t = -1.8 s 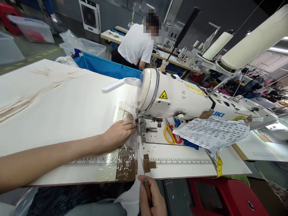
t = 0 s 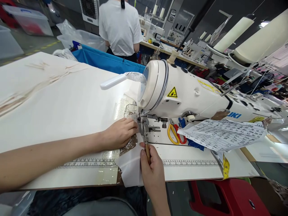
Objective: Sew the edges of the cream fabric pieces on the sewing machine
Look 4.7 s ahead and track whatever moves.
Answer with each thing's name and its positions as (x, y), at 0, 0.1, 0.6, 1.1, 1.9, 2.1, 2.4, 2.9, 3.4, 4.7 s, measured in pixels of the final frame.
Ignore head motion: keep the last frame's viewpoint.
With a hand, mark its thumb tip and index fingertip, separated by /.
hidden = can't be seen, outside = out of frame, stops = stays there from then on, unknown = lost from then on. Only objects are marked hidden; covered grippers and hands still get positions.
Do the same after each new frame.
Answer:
wooden-handled awl: (147, 148) (147, 147) (146, 146) (131, 155) (143, 140) (143, 139) (142, 139) (143, 138) (143, 137) (145, 168)
cream fabric piece: (132, 162) (131, 161) (131, 158) (124, 159) (131, 141) (130, 141) (130, 141) (131, 141) (132, 140) (133, 166)
left hand: (132, 132)/(138, 131) (132, 133)/(138, 131) (133, 132)/(137, 126) (138, 127)/(137, 129) (135, 121)/(135, 125) (135, 122)/(135, 125) (135, 122)/(135, 124) (133, 122)/(135, 123) (135, 121)/(136, 125) (134, 138)/(139, 128)
right hand: (143, 149)/(139, 146) (143, 148)/(139, 145) (142, 147)/(138, 143) (127, 158)/(125, 146) (146, 144)/(142, 136) (145, 143)/(142, 136) (145, 142)/(141, 135) (145, 142)/(141, 135) (144, 140)/(141, 134) (146, 176)/(142, 162)

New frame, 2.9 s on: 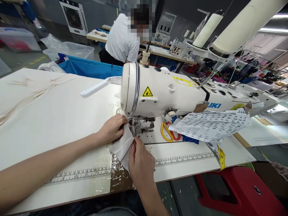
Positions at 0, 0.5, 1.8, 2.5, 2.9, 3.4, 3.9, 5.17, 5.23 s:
wooden-handled awl: (135, 140) (135, 139) (138, 172) (135, 165) (133, 157) (131, 157) (137, 165) (153, 176) (155, 175)
cream fabric piece: (123, 146) (124, 144) (124, 172) (124, 164) (124, 155) (120, 148) (123, 139) (119, 124) (119, 123)
left hand: (124, 126)/(127, 126) (126, 125)/(127, 128) (126, 142)/(131, 131) (127, 148)/(132, 138) (126, 143)/(131, 135) (123, 134)/(129, 129) (126, 145)/(131, 136) (128, 148)/(132, 137) (128, 148)/(132, 136)
right hand: (137, 144)/(133, 138) (136, 143)/(133, 137) (139, 179)/(136, 165) (137, 171)/(133, 160) (137, 162)/(131, 154) (133, 160)/(128, 154) (138, 168)/(132, 161) (148, 179)/(144, 170) (149, 177)/(146, 168)

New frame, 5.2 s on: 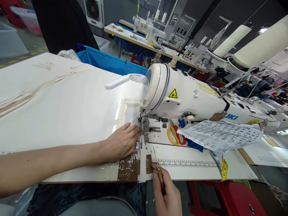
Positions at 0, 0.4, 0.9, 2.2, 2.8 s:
wooden-handled awl: (159, 173) (150, 155) hidden (141, 136) (157, 171)
cream fabric piece: (132, 118) (132, 113) (131, 110) (131, 107) (132, 107)
left hand: (136, 143)/(140, 133) (136, 137)/(140, 128) (134, 137)/(139, 129) (132, 129)/(138, 125) (134, 168)/(134, 162)
right hand: (155, 173)/(151, 165) (148, 154)/(146, 158) unknown

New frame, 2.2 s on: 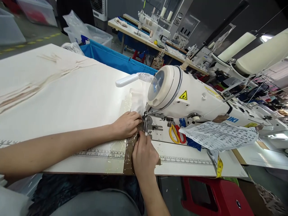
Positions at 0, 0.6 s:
wooden-handled awl: (146, 133) (161, 166)
left hand: (137, 126)/(142, 123) (139, 163)/(138, 158)
right hand: (143, 140)/(140, 132) (161, 171)/(162, 156)

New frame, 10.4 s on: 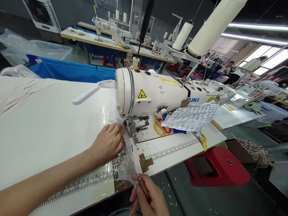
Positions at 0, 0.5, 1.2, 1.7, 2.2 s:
wooden-handled awl: (141, 183) (141, 178) (132, 167) (129, 177) (131, 143)
cream fabric piece: (126, 159) (124, 156) (123, 155) (121, 160) (124, 146)
left hand: (122, 138)/(125, 129) (123, 141)/(127, 132) (121, 138)/(126, 133) (119, 129)/(123, 131) (122, 129)/(124, 130)
right hand: (137, 182)/(129, 178) (136, 177)/(127, 174) (126, 167)/(118, 165) (132, 178)/(124, 165) (133, 148)/(130, 140)

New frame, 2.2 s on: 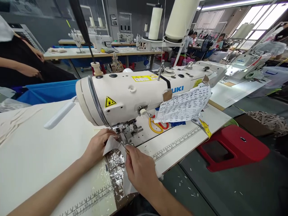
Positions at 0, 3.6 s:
wooden-handled awl: (126, 150) (140, 169)
cream fabric piece: (119, 156) (126, 178)
left hand: (114, 139)/(117, 138) (111, 146)/(121, 142)
right hand: (129, 155)/(125, 148) (135, 171)/(131, 167)

